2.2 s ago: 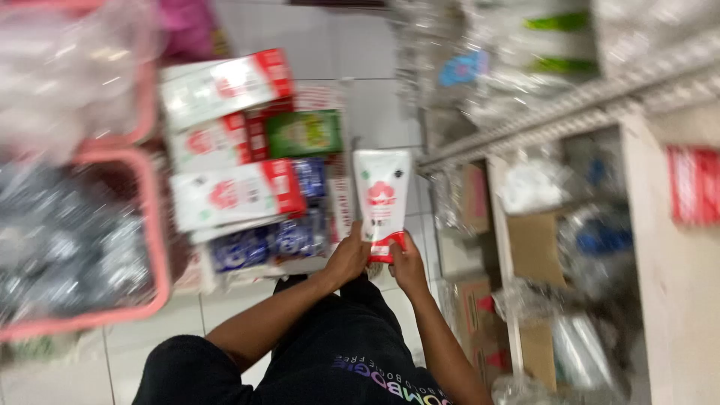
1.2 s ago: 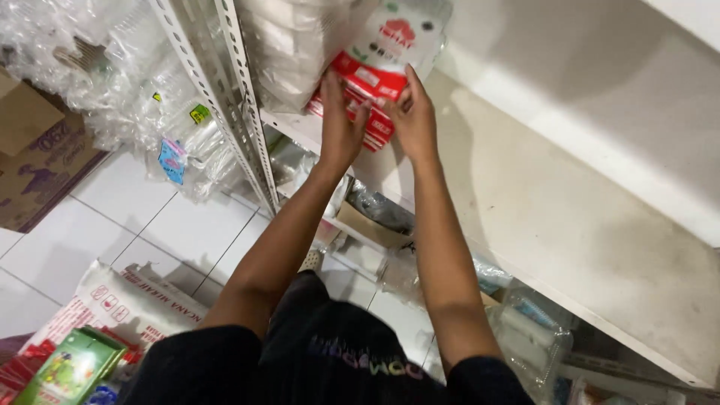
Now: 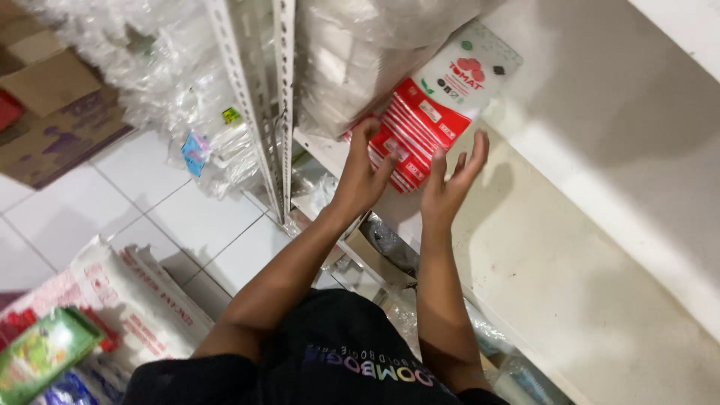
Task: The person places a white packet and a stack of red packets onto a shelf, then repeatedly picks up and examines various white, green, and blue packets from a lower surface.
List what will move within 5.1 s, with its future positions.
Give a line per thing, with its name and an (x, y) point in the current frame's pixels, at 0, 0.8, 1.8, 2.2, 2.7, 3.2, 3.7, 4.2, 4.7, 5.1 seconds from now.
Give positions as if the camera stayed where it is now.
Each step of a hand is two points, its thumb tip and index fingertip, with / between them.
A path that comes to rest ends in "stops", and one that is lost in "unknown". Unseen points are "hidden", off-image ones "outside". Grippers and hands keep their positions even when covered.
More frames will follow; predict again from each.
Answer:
white and red Tomat packet: outside outside outside outside (360, 269) (427, 109) (412, 117) (412, 117) hidden hidden
left hand: (391, 153)/(376, 119) outside outside (178, 400)/(171, 372) (322, 271)/(327, 243) (398, 184)/(396, 141) (359, 233)/(362, 214) (220, 299)/(222, 291) outside outside
right hand: (437, 148)/(474, 131) (194, 391)/(199, 385) outside (203, 379)/(202, 367) (372, 282)/(382, 258) (445, 130)/(470, 120) (448, 207)/(457, 193) (260, 283)/(258, 282) outside outside/(29, 399)

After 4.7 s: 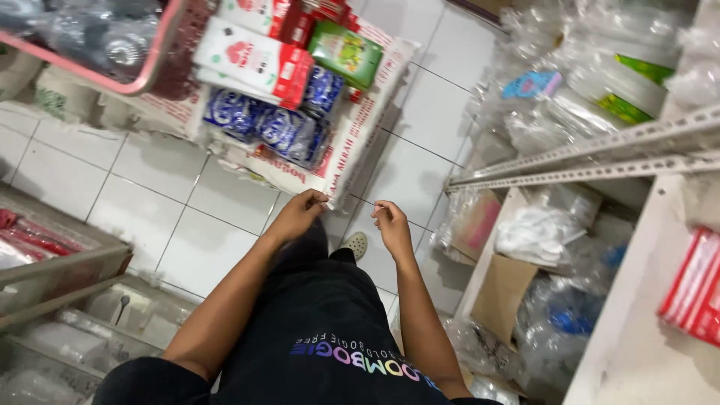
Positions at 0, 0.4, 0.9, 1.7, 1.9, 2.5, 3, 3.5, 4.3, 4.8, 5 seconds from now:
white and red Tomat packet: (253, 62) (253, 62) (273, 55) (387, 195) (445, 206) outside outside outside outside stops
left hand: (324, 206)/(326, 201) (294, 149)/(295, 149) (304, 149)/(305, 146) (363, 228)/(367, 229) (412, 238)/(419, 235) (646, 289)/(688, 275) outside outside (592, 285)/(606, 267) (304, 173)/(308, 172) (304, 149)/(310, 148)
right hand: (378, 207)/(375, 205) (325, 114)/(336, 100) (317, 84)/(325, 53) (386, 241)/(392, 235) (435, 253)/(443, 244) (681, 343)/(708, 341) outside outside (637, 344)/(653, 350) (376, 201)/(374, 200) (349, 133)/(356, 121)

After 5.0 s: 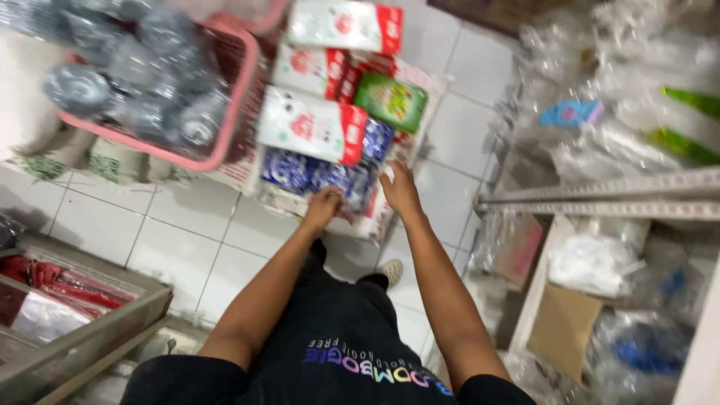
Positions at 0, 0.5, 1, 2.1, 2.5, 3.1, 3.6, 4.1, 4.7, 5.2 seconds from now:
white and red Tomat packet: (312, 126) (320, 123) (335, 158) outside outside outside stops
white and red Tomat packet: hidden hidden (320, 116) (320, 116) (320, 116) (320, 116) (320, 116) (320, 116) (342, 144) (449, 230)
left hand: (338, 195)/(343, 192) (338, 168)/(339, 165) (344, 185)/(332, 166) outside outside outside (436, 253)/(433, 247) (358, 166)/(357, 162) (357, 173)/(364, 167) (411, 246)/(424, 222)
right hand: (384, 177)/(390, 164) (356, 137)/(365, 108) (354, 179)/(357, 170) outside outside outside (461, 266)/(453, 267) (379, 137)/(384, 121) (366, 164)/(372, 149) (429, 269)/(427, 256)

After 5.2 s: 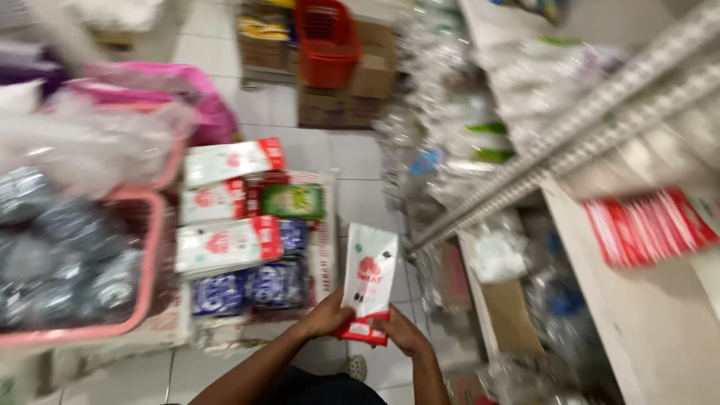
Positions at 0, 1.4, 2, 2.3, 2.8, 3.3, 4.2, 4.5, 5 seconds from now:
white and red Tomat packet: (368, 281) outside outside stops
white and red Tomat packet: (227, 243) (227, 243) (227, 243) (227, 243) (227, 243) (238, 226) (272, 259) (411, 269) outside
left hand: (350, 313)/(353, 288) (688, 234)/(706, 200) (492, 270)/(489, 264) (404, 314)/(401, 308) (294, 279)/(299, 278) (265, 258)/(273, 257) (288, 276)/(280, 271) (396, 307)/(378, 266) (595, 273)/(605, 243)
right hand: (370, 322)/(365, 314) outside (548, 287)/(545, 285) (446, 309)/(442, 308) (332, 272)/(331, 268) (280, 234)/(282, 206) (310, 281)/(308, 272) (416, 302)/(410, 292) (611, 302)/(624, 290)

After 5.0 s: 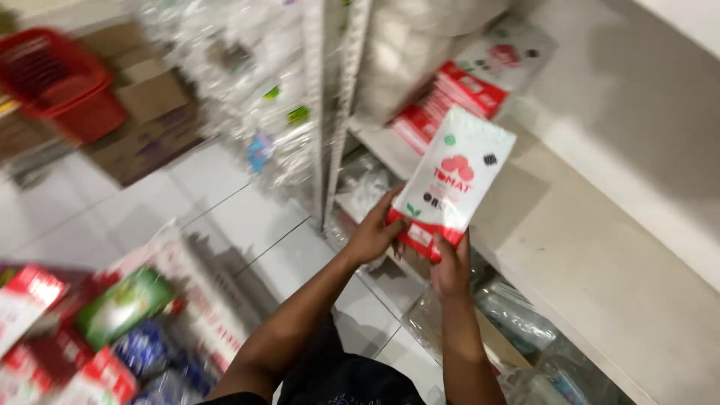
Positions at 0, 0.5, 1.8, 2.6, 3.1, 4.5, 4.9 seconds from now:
white and red Tomat packet: (452, 183) (467, 16) hidden hidden hidden hidden hidden
white and red Tomat packet: (96, 385) (96, 385) (96, 385) (94, 379) (165, 365) (447, 46) (494, 36)
left hand: (405, 222)/(403, 185) (432, 118)/(424, 76) (236, 365)/(234, 360) (159, 360)/(171, 353) (199, 387)/(206, 376) (414, 85)/(396, 60) (467, 121)/(460, 73)
right hand: (437, 236)/(448, 213) (467, 113)/(493, 95) (245, 328)/(245, 334) (146, 346)/(135, 320) (204, 380)/(203, 373) (443, 96)/(474, 71) (487, 81)/(512, 66)

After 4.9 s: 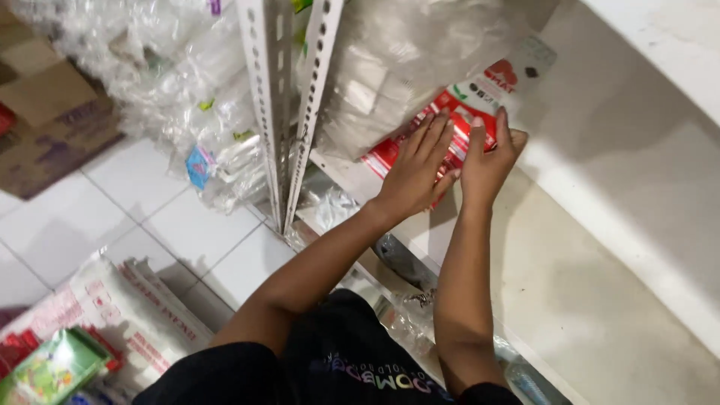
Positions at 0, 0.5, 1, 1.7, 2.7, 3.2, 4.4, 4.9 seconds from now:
white and red Tomat packet: (497, 88) (454, 102) hidden hidden hidden hidden hidden hidden
white and red Tomat packet: outside outside outside outside (289, 358) (455, 154) (437, 62) hidden
left hand: (456, 177)/(452, 125) (281, 288)/(282, 272) outside outside (280, 360)/(275, 324) (410, 158)/(404, 104) (298, 284)/(291, 261) outside
right hand: (477, 124)/(507, 108) (348, 259)/(345, 257) (175, 377)/(179, 374) (84, 388)/(62, 369) (316, 364)/(318, 348) (455, 208)/(483, 170) (319, 263)/(320, 253) (166, 402)/(171, 396)

